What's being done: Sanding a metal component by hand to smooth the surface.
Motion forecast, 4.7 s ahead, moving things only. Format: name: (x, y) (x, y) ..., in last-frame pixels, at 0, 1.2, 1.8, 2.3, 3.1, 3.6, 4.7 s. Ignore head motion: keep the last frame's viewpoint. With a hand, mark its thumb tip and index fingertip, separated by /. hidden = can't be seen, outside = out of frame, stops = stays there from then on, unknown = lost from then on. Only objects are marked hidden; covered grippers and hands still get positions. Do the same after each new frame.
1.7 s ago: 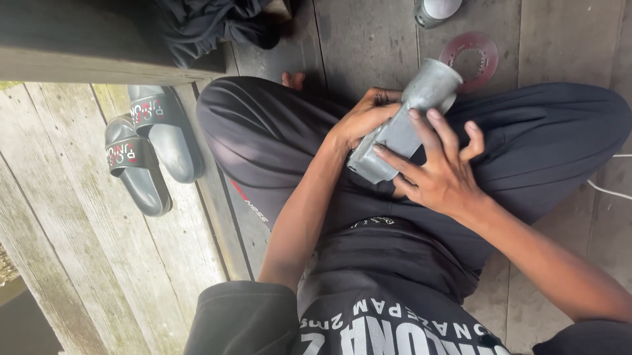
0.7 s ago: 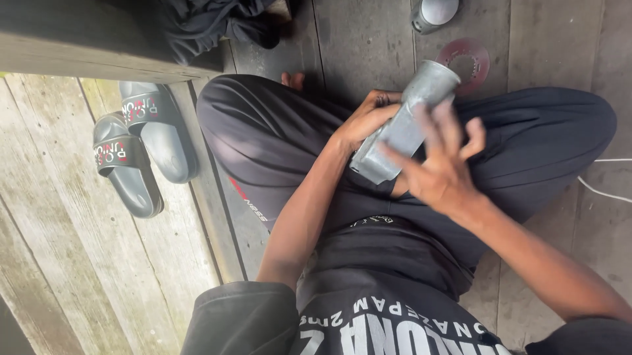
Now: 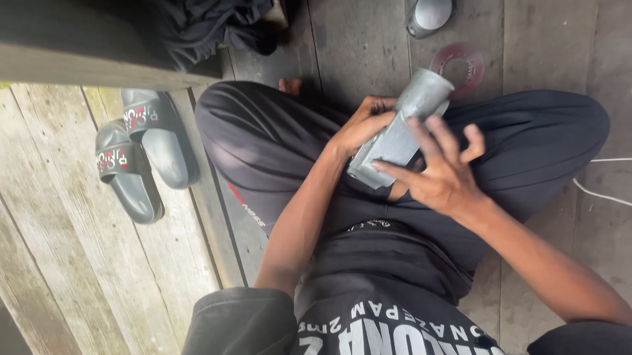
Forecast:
grey cast metal housing: (399, 131) (399, 126) (401, 129) (407, 132) (401, 117) (400, 123) (414, 141)
small piece of sandpaper: hidden (468, 174) hidden hidden hidden (446, 148) hidden
left hand: (395, 116)/(410, 116) (406, 108)/(409, 111) (403, 106)/(406, 112) (409, 111)/(413, 115) (403, 101)/(399, 104) (403, 106)/(408, 112) (419, 124)/(422, 128)
right hand: (406, 152)/(387, 138) (458, 187)/(472, 163) unknown

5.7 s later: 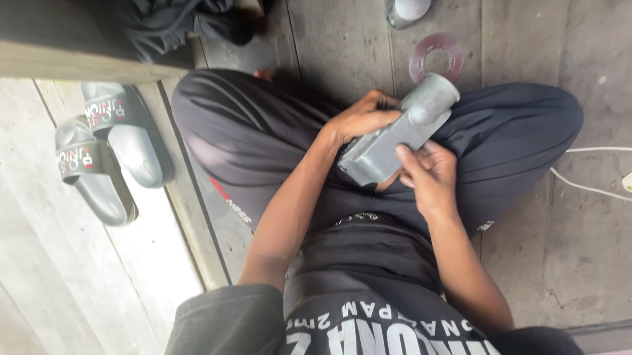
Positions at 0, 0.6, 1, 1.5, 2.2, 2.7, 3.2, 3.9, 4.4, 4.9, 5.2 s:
left hand: (409, 117)/(405, 119) (410, 118)/(409, 125) (408, 122)/(412, 127) (405, 118)/(407, 121) (404, 120)/(410, 123) (405, 118)/(410, 119) (399, 120)/(413, 118) (397, 121)/(410, 121) (391, 122)/(409, 117) stops
right hand: (390, 154)/(398, 161) (406, 120)/(410, 128) (412, 136)/(415, 129) (409, 129)/(411, 128) (410, 117)/(416, 126) (412, 119)/(415, 133) (409, 135)/(411, 141) (449, 115)/(436, 125) (442, 117)/(432, 125) (433, 125)/(432, 126) (434, 122)/(431, 126)

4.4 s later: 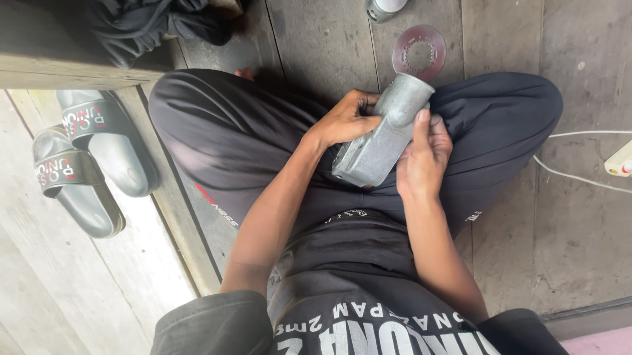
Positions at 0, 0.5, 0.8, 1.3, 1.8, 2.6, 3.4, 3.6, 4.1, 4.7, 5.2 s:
right hand: (424, 115)/(414, 123) (415, 123)/(414, 124) (416, 120)/(413, 123) (407, 125)/(408, 129) (411, 122)/(408, 131) (425, 106)/(408, 127) (414, 116)/(403, 127) (411, 116)/(400, 127) (412, 114)/(405, 128) (405, 117)/(400, 127) (422, 104)/(399, 124)

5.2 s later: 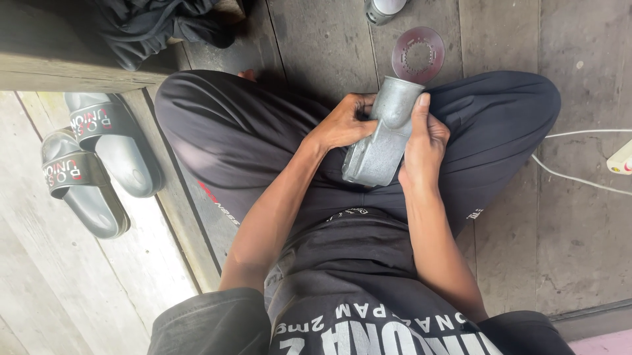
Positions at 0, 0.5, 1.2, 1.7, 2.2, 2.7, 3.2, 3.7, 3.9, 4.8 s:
grey cast metal housing: (383, 132) (385, 130) (380, 129) (378, 124) stops
small piece of sandpaper: hidden hidden hidden (432, 126) (413, 112) (402, 117) (420, 116) (406, 116) (404, 112) (394, 111)
left hand: (379, 124)/(393, 110) (379, 123)/(393, 106) (382, 118)/(389, 104) (381, 108)/(383, 108) (382, 114)/(390, 100) (380, 116)/(390, 97) (369, 112)/(362, 83) stops
right hand: (423, 102)/(400, 122) (413, 107)/(400, 132) (390, 145)/(392, 143) (434, 127)/(435, 121) (413, 112)/(419, 110) (412, 115)/(404, 114) (414, 121)/(421, 115) (409, 121)/(415, 112) (408, 116)/(413, 110) (401, 108)/(402, 106)

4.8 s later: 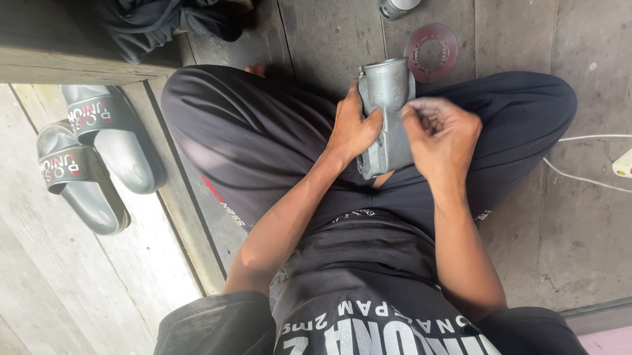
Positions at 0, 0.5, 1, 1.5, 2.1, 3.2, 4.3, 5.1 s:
small piece of sandpaper: (403, 109) (412, 97) (404, 103) (400, 104) (396, 108) (413, 69) (400, 107) (408, 103)
right hand: (409, 107)/(410, 104) (410, 105)/(410, 103) (411, 104)/(411, 101) (402, 109)/(402, 108) (402, 107)/(404, 104) (414, 78)/(415, 77) (399, 106)/(402, 107) (410, 101)/(412, 102)

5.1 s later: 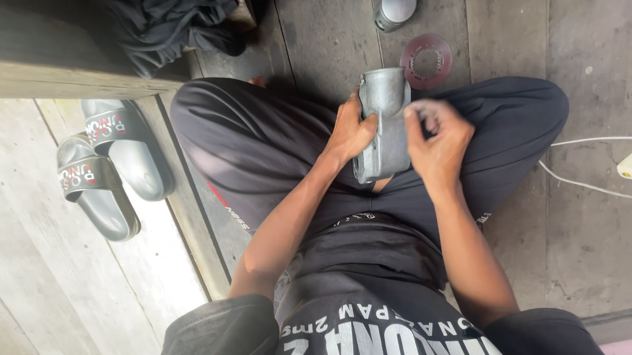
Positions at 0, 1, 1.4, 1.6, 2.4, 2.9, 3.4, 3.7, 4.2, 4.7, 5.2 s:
small piece of sandpaper: (407, 108) (409, 99) (410, 101) (411, 98) (407, 106) (400, 118) (399, 120) (411, 112) (415, 102) (407, 111) (415, 79)
right hand: (409, 107)/(410, 107) (402, 105)/(406, 108) (408, 106)/(409, 109) (409, 103)/(411, 105) (409, 102)/(412, 105) (404, 113)/(406, 116) (403, 113)/(405, 118) (411, 108)/(411, 113) (410, 106)/(411, 109) (409, 104)/(409, 110) (414, 88)/(415, 90)

